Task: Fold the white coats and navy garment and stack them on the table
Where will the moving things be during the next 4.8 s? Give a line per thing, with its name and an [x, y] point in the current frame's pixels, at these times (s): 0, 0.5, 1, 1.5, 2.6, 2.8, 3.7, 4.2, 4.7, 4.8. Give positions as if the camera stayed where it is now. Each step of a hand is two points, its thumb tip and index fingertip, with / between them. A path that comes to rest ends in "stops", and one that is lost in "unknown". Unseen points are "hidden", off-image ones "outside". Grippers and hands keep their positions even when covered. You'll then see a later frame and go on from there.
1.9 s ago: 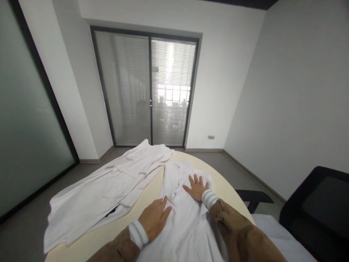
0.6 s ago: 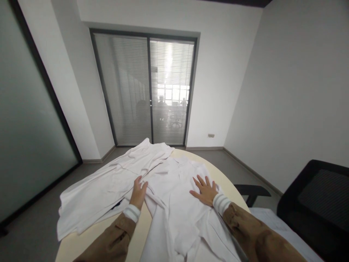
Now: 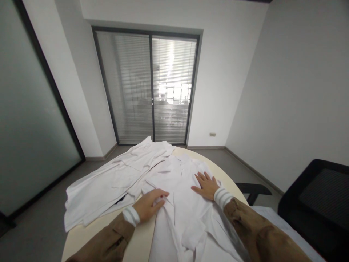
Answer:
white coat: [183, 209] [180, 210] [181, 212] [179, 211] [174, 201] [171, 198] [175, 202] [187, 200] stops
left hand: [161, 200]/[167, 193] [150, 222]/[140, 233] [159, 260]/outside [161, 194]/[164, 183] [153, 179]/[155, 174] [151, 177]/[153, 173] [157, 180]/[158, 173] [175, 214]/[191, 204] [174, 216]/[182, 204] [172, 217]/[179, 208]

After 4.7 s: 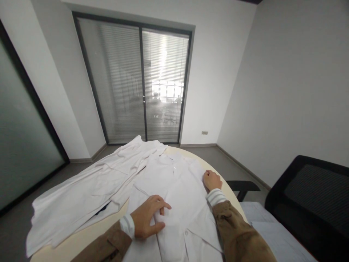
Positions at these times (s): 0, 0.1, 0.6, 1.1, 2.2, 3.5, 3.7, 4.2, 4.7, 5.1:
white coat: [177, 207] [177, 207] [176, 206] [176, 207] [176, 203] [176, 203] [176, 203] [176, 199] [174, 198] [174, 202]
left hand: [161, 226]/[170, 211] [159, 227]/[167, 216] [154, 214]/[149, 226] [148, 214]/[150, 209] [148, 215]/[161, 207] [147, 213]/[156, 200] [149, 216]/[156, 203] [150, 216]/[157, 205] [149, 214]/[157, 203] [149, 212]/[156, 205]
right hand: [206, 174]/[206, 172] [206, 174]/[205, 173] [206, 172]/[206, 171] [209, 173]/[206, 174] [201, 168]/[202, 170] [206, 170]/[207, 173] [207, 170]/[206, 172] [200, 164]/[201, 167] [194, 162]/[198, 156] [187, 170]/[193, 164]

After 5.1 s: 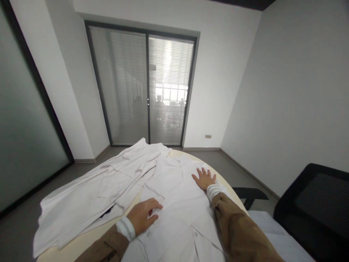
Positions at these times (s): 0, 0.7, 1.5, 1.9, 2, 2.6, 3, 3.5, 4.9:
left hand: [154, 218]/[162, 210] [153, 214]/[160, 210] [154, 220]/[159, 210] [154, 220]/[160, 210] [154, 220]/[160, 210] [155, 218]/[160, 211] [155, 220]/[160, 210] [144, 199]/[144, 192] [163, 207]/[163, 195]
right hand: [193, 175]/[198, 169] [185, 178]/[188, 172] [199, 173]/[202, 170] [210, 172]/[210, 173] [209, 171]/[208, 171] [205, 170]/[205, 167] [192, 174]/[197, 169] [162, 183]/[166, 175] [162, 174]/[162, 169]

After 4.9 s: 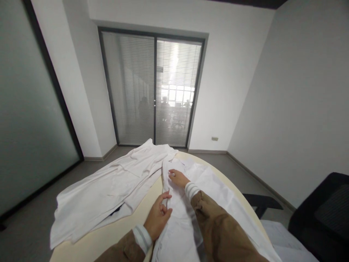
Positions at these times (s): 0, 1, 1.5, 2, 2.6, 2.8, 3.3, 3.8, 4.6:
white coat: [183, 211] [181, 208] [191, 214] [194, 216] [195, 214] [193, 215] [192, 218] [191, 214] [183, 199]
left hand: [172, 209]/[171, 197] [166, 218]/[166, 210] [186, 207]/[186, 202] outside/[207, 248] outside/[207, 241] outside/[191, 245] outside/[182, 260] [172, 253]/[182, 256] [180, 238]/[188, 232]
right hand: [170, 176]/[169, 170] [165, 173]/[173, 166] [172, 176]/[174, 164] [178, 184]/[176, 174] [180, 185]/[177, 176] [179, 184]/[177, 175] [182, 183]/[179, 174] [180, 181]/[179, 173] [175, 165]/[178, 158]

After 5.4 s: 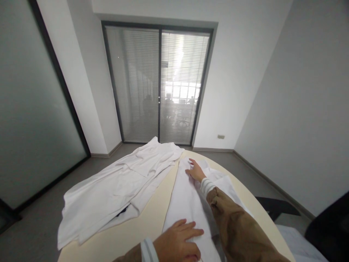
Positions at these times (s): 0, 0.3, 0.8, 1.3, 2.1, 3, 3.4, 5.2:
white coat: [194, 205] [196, 211] [201, 230] [206, 228] [210, 227] [196, 218] [193, 216] [191, 219]
left hand: outside/[196, 258] outside/[197, 225] [181, 260]/[193, 226] outside/[193, 235] outside/[213, 244] outside/[209, 237] outside/[218, 244] outside
right hand: [188, 170]/[189, 160] [185, 174]/[184, 167] [186, 202]/[184, 187] [220, 187]/[222, 178] [231, 194]/[235, 198] [202, 186]/[203, 176] [200, 189]/[194, 177] [205, 187]/[202, 173]

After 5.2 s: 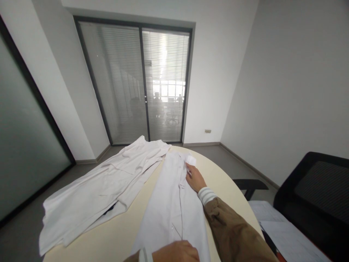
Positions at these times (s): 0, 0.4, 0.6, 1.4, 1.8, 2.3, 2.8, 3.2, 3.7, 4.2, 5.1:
white coat: [176, 204] [176, 203] [176, 203] [176, 194] [176, 199] [174, 206] [174, 203] [177, 205] [177, 195] [176, 196] [181, 215]
left hand: outside outside outside [190, 247]/[202, 241] [188, 244]/[187, 225] [175, 234]/[183, 226] [179, 248]/[192, 226] outside/[196, 230] [191, 239]/[200, 227] [194, 250]/[195, 219] outside
right hand: [188, 175]/[186, 163] [184, 175]/[184, 169] [189, 173]/[186, 168] [195, 160]/[193, 159] [190, 171]/[184, 168] [183, 178]/[179, 175] [177, 185]/[177, 174] [177, 185]/[177, 176] [177, 169]/[180, 163] [177, 164]/[179, 161] [179, 191]/[175, 184]

